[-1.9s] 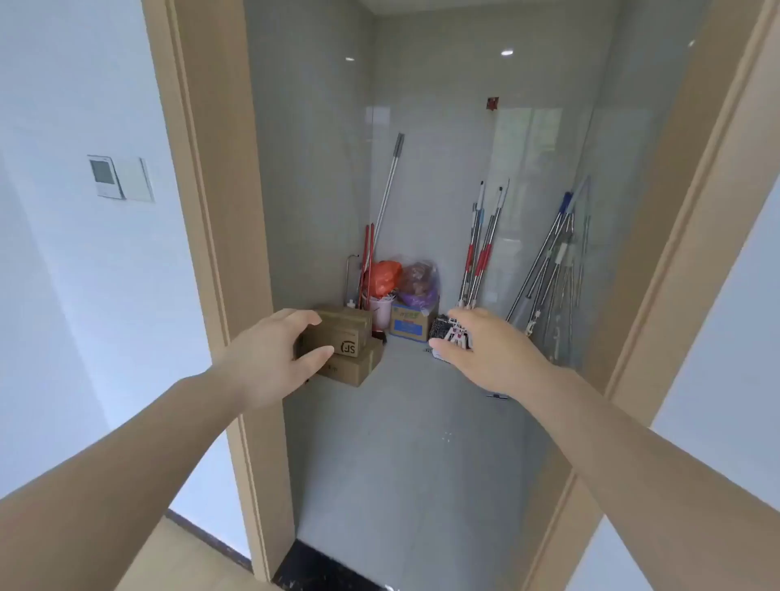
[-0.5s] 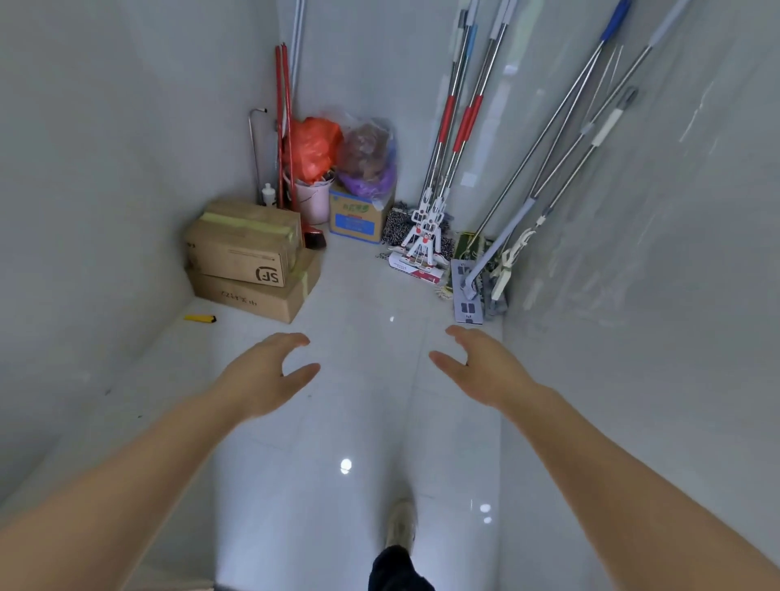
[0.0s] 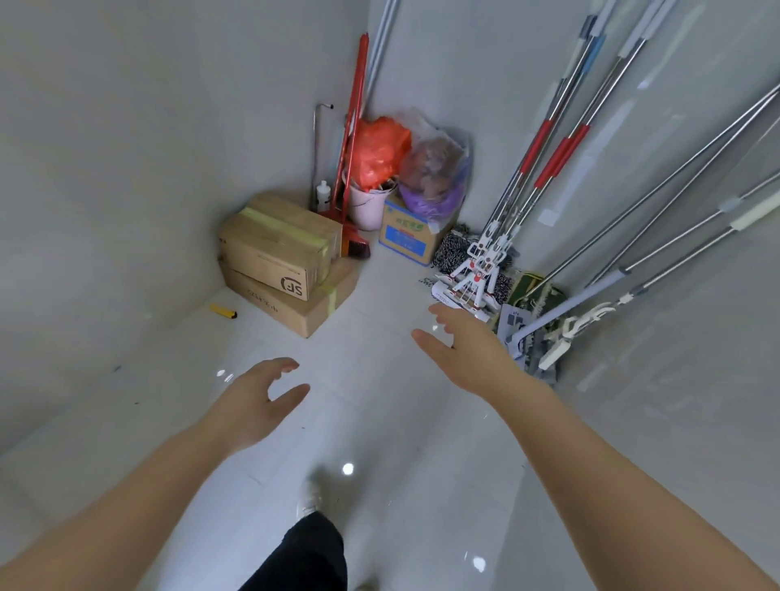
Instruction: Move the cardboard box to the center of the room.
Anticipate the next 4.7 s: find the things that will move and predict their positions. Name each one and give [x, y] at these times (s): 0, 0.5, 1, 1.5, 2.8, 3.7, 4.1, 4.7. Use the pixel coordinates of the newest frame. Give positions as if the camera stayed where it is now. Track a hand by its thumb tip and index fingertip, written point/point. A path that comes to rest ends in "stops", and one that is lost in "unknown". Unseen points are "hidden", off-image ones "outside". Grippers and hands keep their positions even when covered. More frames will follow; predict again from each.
cardboard box with yellow tape: [280, 245] [280, 245] [280, 245] [280, 245] [289, 238] [299, 239] [303, 255] [309, 323]
left hand: [302, 385]/[298, 363] [358, 226]/[353, 221] [387, 173]/[374, 181] [359, 170]/[349, 176] [304, 232]/[279, 240] [311, 250]/[284, 264] [315, 269]/[290, 291] [311, 358]/[303, 385]
right hand: [414, 329]/[428, 304] [424, 206]/[433, 196] [434, 152]/[433, 151] [384, 123]/[375, 122] [263, 213]/[247, 201] [276, 215]/[273, 206] [273, 233]/[269, 224] [257, 302]/[243, 292]

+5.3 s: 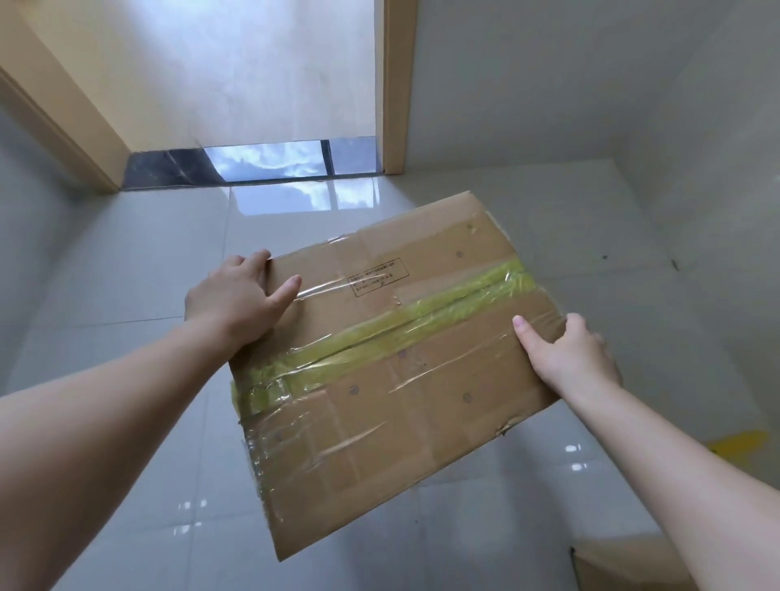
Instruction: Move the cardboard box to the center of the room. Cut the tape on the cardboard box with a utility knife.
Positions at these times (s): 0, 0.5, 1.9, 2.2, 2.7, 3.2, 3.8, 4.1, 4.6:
cardboard box with yellow tape: [388, 353] [330, 360] [305, 359] stops
yellow utility knife: [736, 445] hidden [747, 439] [739, 433] [593, 349] [477, 371] [470, 341] [506, 345] [459, 322]
left hand: [294, 275]/[265, 253] [271, 286]/[247, 262] [618, 403]/[608, 369] [607, 401]/[603, 368] [548, 379]/[563, 353] [462, 351]/[475, 342] [441, 362]/[456, 353] [482, 399]/[469, 389] [447, 399]/[450, 368]
right hand: [519, 315]/[566, 319] [433, 350]/[474, 353] [702, 431]/[725, 426] [728, 436]/[734, 444] [595, 358]/[587, 351] [472, 369]/[464, 375] [469, 349]/[465, 359] [509, 349]/[502, 348] [463, 321]/[460, 299]

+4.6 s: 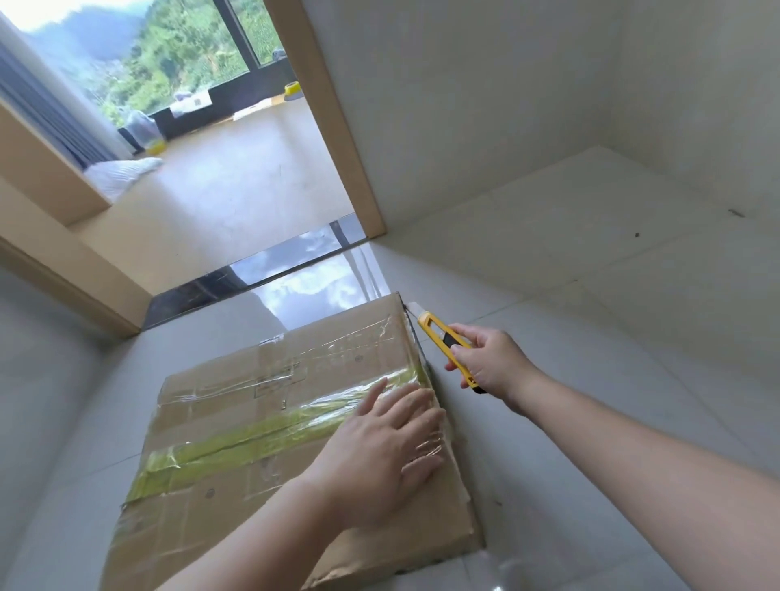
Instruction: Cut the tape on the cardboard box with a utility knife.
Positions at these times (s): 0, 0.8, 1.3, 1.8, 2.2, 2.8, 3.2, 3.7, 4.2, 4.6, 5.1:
cardboard box with yellow tape: [280, 445] [280, 445] [280, 445] [280, 445] [280, 445] [280, 445] [280, 445] [280, 445] [280, 445] [280, 445] [301, 443]
yellow utility knife: [450, 347] [462, 360] [486, 392] [501, 411] [499, 426] [514, 444] [529, 463] [566, 429] [504, 426] [381, 437] [344, 496]
left hand: [444, 452]/[448, 408] [389, 401]/[378, 357] [388, 404]/[385, 361] [385, 408]/[388, 366] [386, 407]/[391, 367] [387, 408]/[393, 367] [390, 408]/[395, 368] [447, 457]/[449, 448] [455, 454]/[436, 438] [270, 403]/[272, 370] [218, 376]/[220, 360]
right hand: [455, 344]/[447, 321] [464, 360]/[456, 340] [483, 390]/[463, 366] [494, 408]/[475, 383] [493, 426]/[475, 394] [507, 442]/[488, 413] [522, 463]/[499, 433] [556, 425]/[545, 395] [493, 425]/[488, 407] [386, 481]/[382, 433] [368, 562]/[343, 471]

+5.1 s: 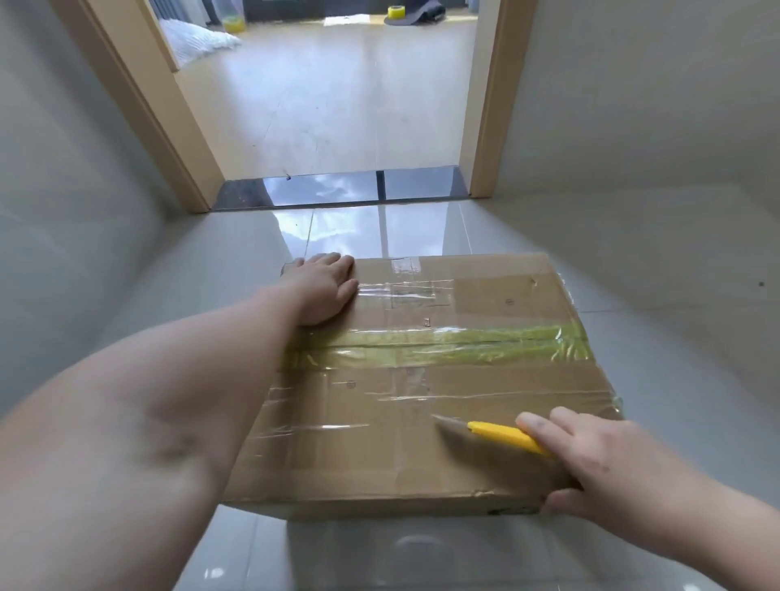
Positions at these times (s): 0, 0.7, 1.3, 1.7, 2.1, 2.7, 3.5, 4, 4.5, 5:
cardboard box with yellow tape: [420, 372] [437, 343] [477, 351] [514, 343] [558, 320] [576, 306] stops
yellow utility knife: [508, 436] [567, 318] [566, 315] [606, 292] [768, 354] outside outside outside outside [771, 534]
left hand: [355, 280]/[349, 264] [357, 306]/[341, 270] [428, 385]/[396, 317] [500, 480]/[462, 364] [626, 468]/[555, 369] [677, 477]/[614, 416] [576, 519]/[572, 430] [610, 493]/[645, 403] [605, 483]/[651, 412] [603, 482]/[645, 412]
right hand: [534, 504]/[508, 412] [538, 330]/[564, 349] [556, 337]/[575, 345] [599, 318]/[624, 327] [747, 375]/outside outside outside [757, 476]/outside [763, 481]/outside [732, 522]/[751, 533]

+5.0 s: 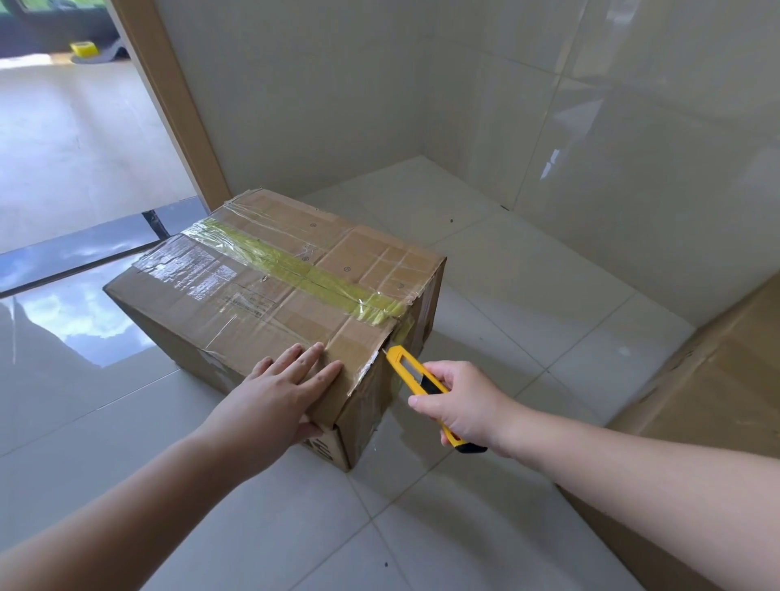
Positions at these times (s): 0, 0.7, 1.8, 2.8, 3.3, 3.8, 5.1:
cardboard box with yellow tape: [290, 295] [290, 295] [310, 316] [306, 310] stops
yellow utility knife: [429, 394] [405, 464] [423, 309] [272, 229] [220, 229] [218, 235] [215, 242]
left hand: [333, 424]/[343, 352] [312, 427]/[328, 352] [353, 428]/[348, 433] [169, 232]/[174, 238] [191, 240]/[196, 243] stops
right hand: [410, 400]/[418, 400] [390, 476]/[406, 468] [408, 319]/[407, 302] [279, 239]/[283, 244] [234, 235]/[235, 236] [236, 244]/[234, 242] [232, 249]/[228, 244]

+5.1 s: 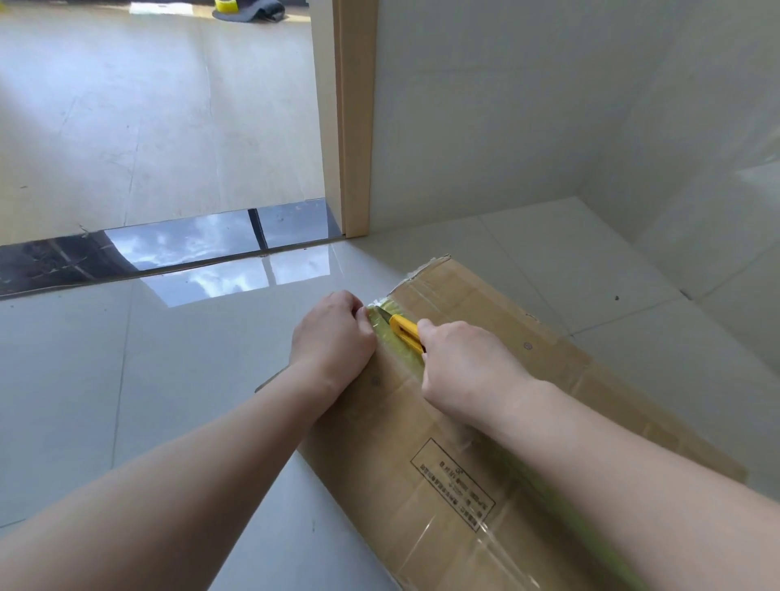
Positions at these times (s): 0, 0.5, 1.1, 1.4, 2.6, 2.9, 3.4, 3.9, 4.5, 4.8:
yellow utility knife: [409, 334] [423, 345] [462, 381] [466, 385] [534, 453] [546, 465] [582, 496] [642, 551] outside outside
left hand: [359, 303]/[361, 307] [358, 301]/[359, 307] [358, 297]/[360, 305] [355, 298]/[358, 304] [427, 382]/[444, 374] [452, 410]/[467, 397] [469, 425]/[492, 421] [484, 438]/[504, 434] [540, 492]/[560, 481] [559, 504]/[584, 496]
right hand: [428, 350]/[426, 343] [443, 362]/[430, 339] [477, 401]/[462, 356] [486, 403]/[464, 353] [562, 469]/[529, 417] [579, 475]/[545, 439] [616, 512]/[580, 464] [675, 571]/[634, 513] outside/[680, 548] outside/[693, 556]

